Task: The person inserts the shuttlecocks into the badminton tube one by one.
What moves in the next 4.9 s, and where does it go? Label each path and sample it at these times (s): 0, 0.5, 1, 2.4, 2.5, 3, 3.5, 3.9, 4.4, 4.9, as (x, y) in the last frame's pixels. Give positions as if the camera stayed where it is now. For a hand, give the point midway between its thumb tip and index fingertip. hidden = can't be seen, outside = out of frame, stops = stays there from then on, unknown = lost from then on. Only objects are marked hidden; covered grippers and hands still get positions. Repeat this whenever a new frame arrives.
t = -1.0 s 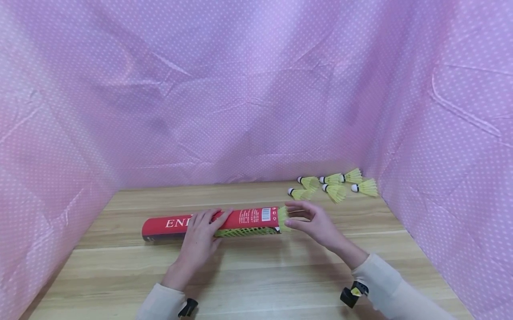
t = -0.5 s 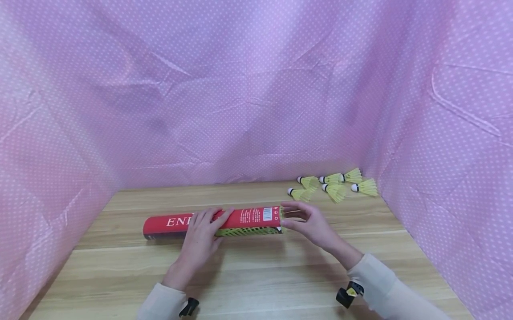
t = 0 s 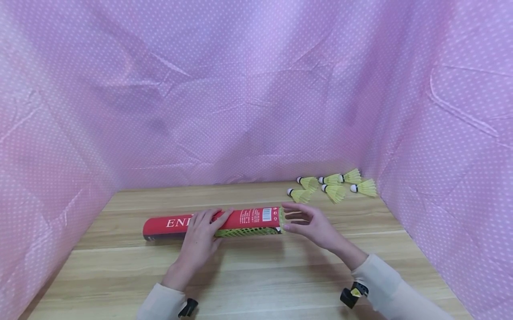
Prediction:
right hand: (282, 217) (280, 217) (278, 217) (294, 206) (297, 204) (302, 196) stops

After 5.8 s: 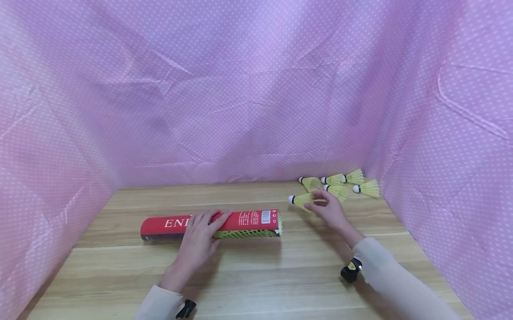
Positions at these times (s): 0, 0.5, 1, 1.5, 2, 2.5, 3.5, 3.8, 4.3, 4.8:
yellow shuttlecock: (301, 202) (299, 208) (298, 214) (292, 220) (286, 222) (284, 221) (283, 221) (283, 220) stops
right hand: (308, 200) (308, 207) (309, 214) (301, 219) (289, 219) (287, 217) (286, 220) (282, 220) (278, 220) (276, 220)

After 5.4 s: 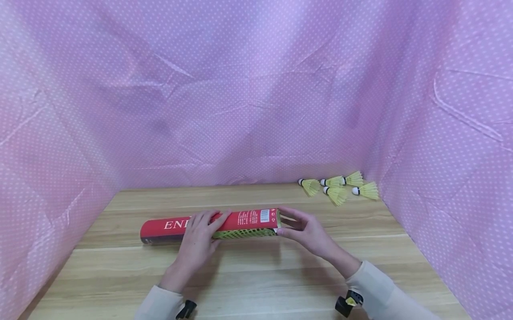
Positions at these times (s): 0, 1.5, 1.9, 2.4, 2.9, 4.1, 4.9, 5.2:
right hand: (276, 222) (327, 196) (337, 194) (337, 196) (335, 193) (332, 197) (337, 197) (336, 198)

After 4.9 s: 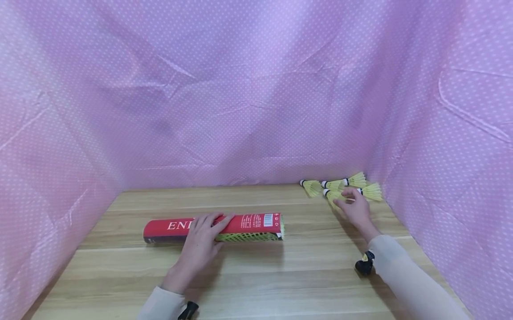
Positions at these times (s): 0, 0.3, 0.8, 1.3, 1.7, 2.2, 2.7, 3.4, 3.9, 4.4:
yellow shuttlecock: (333, 197) (331, 199) (325, 205) (317, 210) (307, 216) (299, 224) (295, 227) (289, 228) stops
right hand: (339, 199) (339, 200) (334, 204) (328, 210) (320, 216) (313, 224) (307, 226) (292, 223) (289, 221) (285, 221)

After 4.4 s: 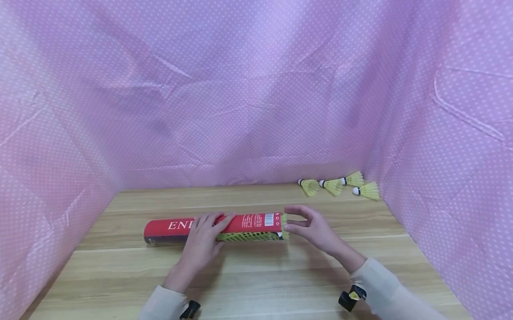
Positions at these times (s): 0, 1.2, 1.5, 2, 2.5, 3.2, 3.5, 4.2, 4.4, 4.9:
right hand: (283, 219) (282, 222) (282, 222) (279, 222) (279, 222) (280, 222) (280, 219) (279, 219) (283, 216) (304, 204)

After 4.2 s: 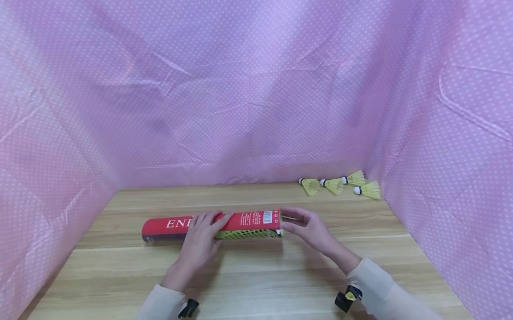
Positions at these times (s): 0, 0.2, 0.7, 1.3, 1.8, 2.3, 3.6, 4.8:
yellow shuttlecock: (309, 185) (309, 185) (309, 185) (309, 185) (309, 183) (308, 183) (307, 192) (298, 218)
right hand: (280, 219) (283, 216) (304, 204) (315, 187) (311, 182) (310, 181) (314, 190) (311, 219)

